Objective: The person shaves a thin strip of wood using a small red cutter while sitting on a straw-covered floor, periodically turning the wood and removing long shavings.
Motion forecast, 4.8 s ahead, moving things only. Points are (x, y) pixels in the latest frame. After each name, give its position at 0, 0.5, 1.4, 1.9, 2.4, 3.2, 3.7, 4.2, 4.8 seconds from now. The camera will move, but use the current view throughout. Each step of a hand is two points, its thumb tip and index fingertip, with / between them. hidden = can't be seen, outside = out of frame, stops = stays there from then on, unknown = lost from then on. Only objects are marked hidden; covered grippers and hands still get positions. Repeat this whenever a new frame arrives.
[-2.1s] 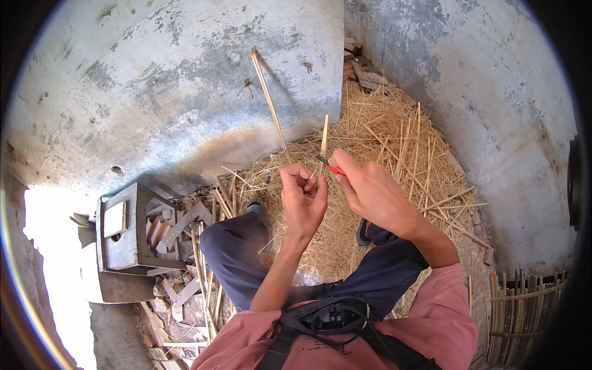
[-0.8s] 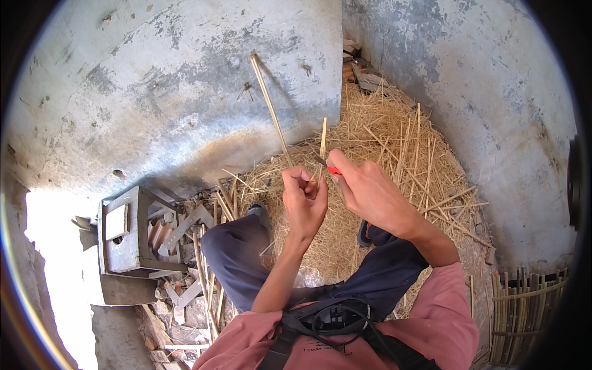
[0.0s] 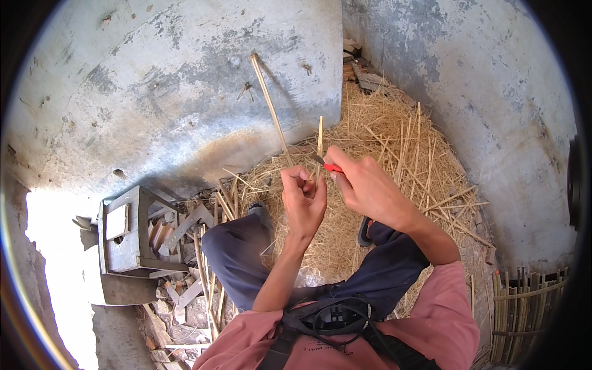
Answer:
thin flat bamboo strip: (319, 151) (316, 149) (318, 151) (315, 150) (313, 149) (328, 174) (326, 180) (318, 178) (322, 182)
red utility cutter: (334, 168) (335, 166) (334, 171) (329, 169) (331, 170) (362, 150) (370, 129) (345, 183) (341, 184)
left hand: (321, 176)/(305, 175) (319, 178)/(302, 176) (322, 175)/(304, 177) (320, 175)/(302, 177) (321, 177)/(299, 178) (325, 179)/(322, 174) (316, 175)/(325, 195) (306, 173)/(319, 192) (310, 175)/(311, 181)
right hand: (338, 175)/(334, 161) (334, 171)/(331, 162) (338, 178)/(338, 168) (333, 177)/(329, 160) (330, 173)/(328, 160) (337, 146)/(335, 127) (360, 129)/(351, 119) (342, 190)/(345, 182) (338, 191)/(345, 185)

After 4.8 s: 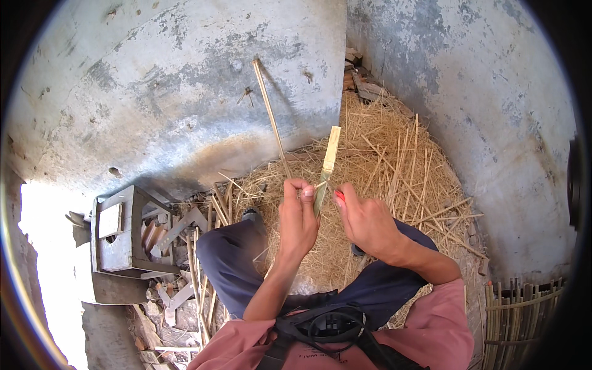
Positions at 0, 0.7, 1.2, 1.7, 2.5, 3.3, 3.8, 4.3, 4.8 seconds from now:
thin flat bamboo strip: (320, 192) (319, 180) (320, 185) (324, 188) (321, 185) (328, 192) (322, 215) (324, 224) (317, 229)
red utility cutter: (339, 195) (335, 191) (337, 185) (341, 187) (337, 188) (357, 173) (375, 159) stops
left hand: (308, 185)/(309, 191) (307, 189)/(303, 189) (307, 183)/(305, 186) (312, 184)/(308, 186) (309, 186)/(305, 187) (314, 182)/(312, 185) (320, 180)/(326, 189) (304, 189)/(297, 184) (315, 230)/(326, 235)
right hand: (336, 202)/(343, 197) (332, 197)/(344, 195) (335, 189)/(342, 187) (338, 193)/(346, 190) (335, 194)/(345, 192) (353, 177)/(356, 172) (359, 142)/(347, 145) (356, 142)/(356, 150) (356, 139)/(357, 152)

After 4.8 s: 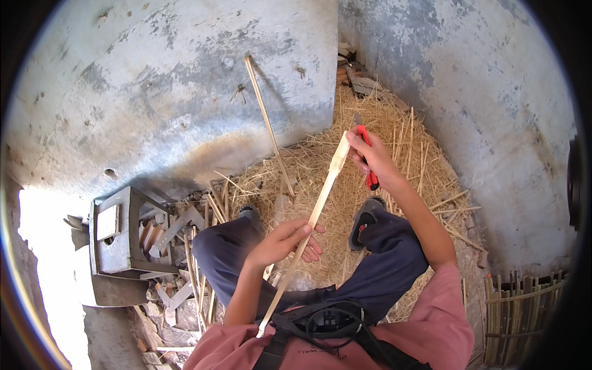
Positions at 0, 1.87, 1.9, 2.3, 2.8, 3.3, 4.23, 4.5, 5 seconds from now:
thin flat bamboo strip: (312, 224) (322, 198) (322, 199) (292, 175) (301, 169) (314, 164) (306, 152) stops
red utility cutter: (366, 151) (367, 145) (367, 145) (359, 157) (310, 199) (329, 172) (304, 213) stops
left hand: (309, 226)/(321, 230) (292, 287)/(296, 274) (291, 288)/(295, 278) (287, 238)/(292, 230) (295, 223)/(302, 212) (299, 223)/(307, 211) (296, 230)/(298, 237) (301, 232)/(299, 236) (300, 227)/(298, 231)
right hand: (348, 133)/(349, 145) (346, 134)/(345, 136) (347, 133)/(345, 136) (345, 138)/(333, 146) (306, 209)/(312, 199) (306, 181)/(307, 181) (300, 222)/(306, 211) stops

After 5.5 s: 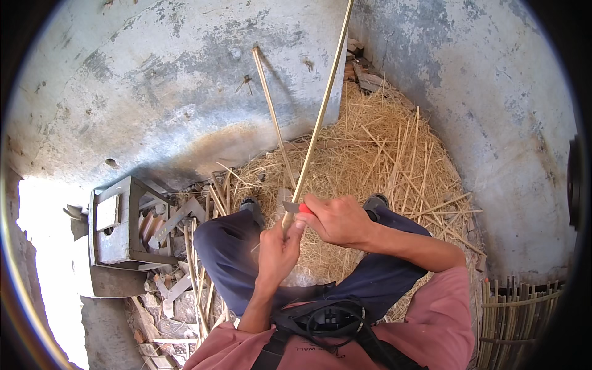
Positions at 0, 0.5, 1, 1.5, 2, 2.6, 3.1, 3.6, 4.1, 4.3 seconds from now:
thin flat bamboo strip: (313, 143) (313, 141) (310, 140) (321, 151) (319, 161) (317, 161) (320, 161) (331, 160) (330, 173) (327, 180)
red utility cutter: (304, 208) (304, 206) (302, 201) (341, 140) (340, 151) (338, 155) (337, 158) (351, 137) (359, 130) (361, 127)
left hand: (302, 221)/(298, 226) (301, 216)/(297, 226) (299, 212)/(292, 230) (301, 228)/(291, 244) (282, 234)/(292, 247) (297, 213)/(310, 211) (301, 215)/(311, 206) (305, 230)/(312, 221) (296, 251)/(304, 241) (292, 258)/(300, 250)
right hand: (299, 219)/(314, 210) (298, 215)/(314, 206) (297, 210)/(313, 202) (330, 150)/(343, 153) (338, 158)/(345, 152) (334, 162)/(336, 154) (333, 166)/(334, 156) (347, 143)/(349, 141) (355, 134)/(356, 133) (358, 130)/(360, 131)

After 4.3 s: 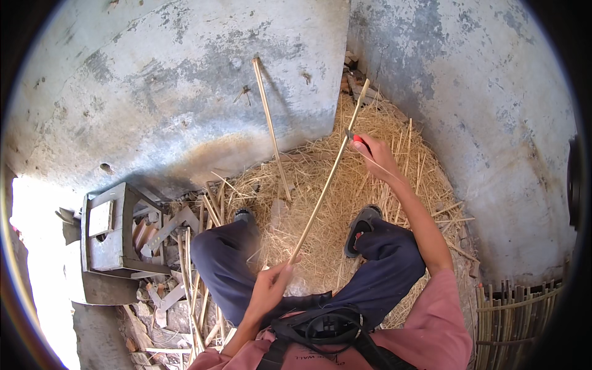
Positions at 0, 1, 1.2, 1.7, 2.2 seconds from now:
thin flat bamboo strip: (325, 191) (322, 206) stops
left hand: (291, 268)/(298, 260) (278, 280)/(277, 296) (277, 278)/(277, 294) (274, 279)/(286, 280) (273, 278)/(287, 281)
right hand: (355, 143)/(356, 144) (365, 141)/(363, 140) (365, 141)/(362, 140) (363, 141)/(367, 136) (363, 136)/(363, 134)

